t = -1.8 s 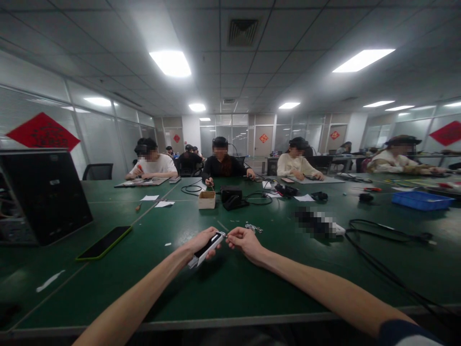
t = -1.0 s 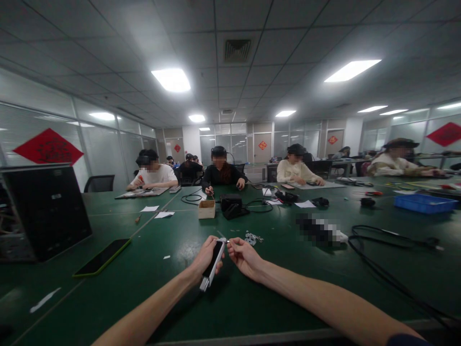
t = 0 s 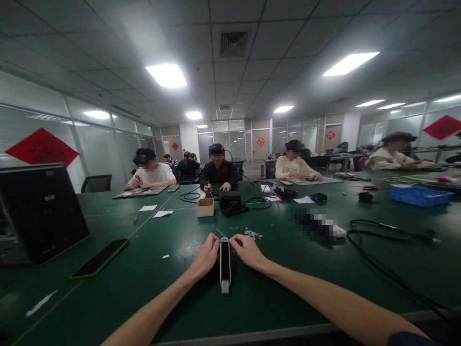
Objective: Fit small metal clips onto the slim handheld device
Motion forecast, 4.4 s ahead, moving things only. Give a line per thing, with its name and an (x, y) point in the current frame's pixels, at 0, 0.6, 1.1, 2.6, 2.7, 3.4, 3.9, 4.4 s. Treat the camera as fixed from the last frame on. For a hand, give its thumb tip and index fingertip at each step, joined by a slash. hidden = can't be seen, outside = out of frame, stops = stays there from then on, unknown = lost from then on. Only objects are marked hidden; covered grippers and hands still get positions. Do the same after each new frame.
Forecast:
left hand: (221, 240)/(220, 246) (220, 249)/(221, 254) (221, 249)/(222, 254) (221, 250)/(222, 247) (222, 248)/(223, 241) (227, 251)/(228, 250) (217, 251)/(218, 250) (221, 251)/(222, 251)
right hand: (231, 241)/(228, 247) (233, 250)/(231, 251) (233, 251)/(231, 252) (251, 229)/(250, 231) (243, 232)/(243, 235) (229, 248)/(226, 245) (236, 251)/(234, 250) (235, 252)/(233, 251)

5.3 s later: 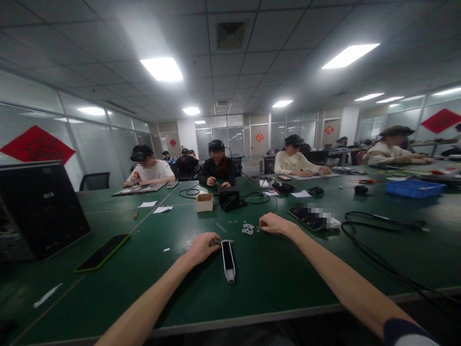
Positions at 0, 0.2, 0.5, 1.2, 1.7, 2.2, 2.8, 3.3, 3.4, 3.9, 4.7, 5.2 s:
slim white and black handheld device: (228, 259) (228, 259) (228, 259) (228, 259) (228, 259) (228, 259) (228, 259) (228, 259) (228, 259) (228, 259) (244, 257) (232, 258)
left hand: (220, 247)/(221, 243) (219, 246)/(221, 242) (219, 246)/(220, 243) (223, 240)/(223, 232) (225, 239)/(227, 239) (217, 233)/(219, 234) (218, 236)/(219, 237) (213, 240)/(217, 241) (214, 242)/(216, 242) (217, 244)/(216, 245) (224, 252)/(223, 250) (220, 245)/(220, 245)
right hand: (264, 228)/(262, 229) (267, 227)/(264, 227) (262, 228)/(261, 228) (238, 234)/(237, 235) (230, 239)/(228, 238) (269, 214)/(278, 209) (270, 215)/(280, 210) (255, 221)/(256, 217) (246, 228)/(245, 227) (234, 243)/(234, 244) stops

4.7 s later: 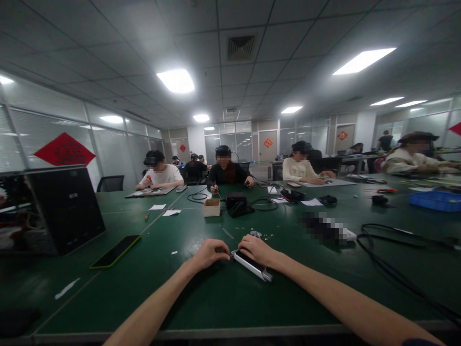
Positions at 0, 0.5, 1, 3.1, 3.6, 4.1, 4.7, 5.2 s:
slim white and black handheld device: (251, 265) (239, 266) (238, 267) stops

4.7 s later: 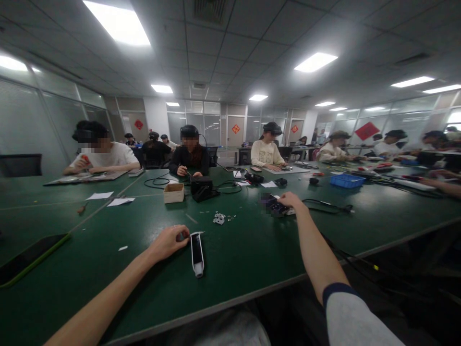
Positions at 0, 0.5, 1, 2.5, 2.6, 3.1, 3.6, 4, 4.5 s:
right hand: (278, 201)/(279, 202) (279, 201)/(280, 202) (279, 201)/(279, 201) (226, 220)/(230, 222) (225, 219)/(229, 221) (217, 224)/(215, 223) (209, 233)/(205, 234) (206, 236)/(203, 236) (203, 236)/(201, 236)

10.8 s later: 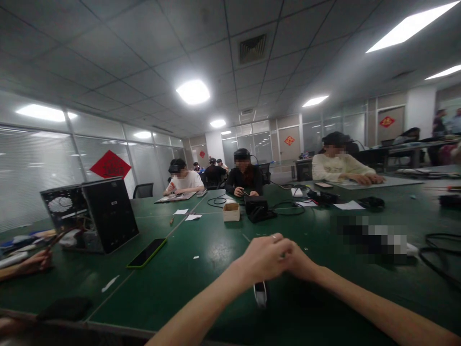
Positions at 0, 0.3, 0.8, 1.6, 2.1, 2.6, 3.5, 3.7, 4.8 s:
pile of small metal clips: hidden hidden hidden (277, 243) (277, 243) (279, 245) (294, 236) hidden hidden
left hand: (293, 263)/(294, 258) (265, 252)/(268, 251) (256, 252)/(259, 250) (247, 261)/(248, 260) (249, 263)/(248, 260) stops

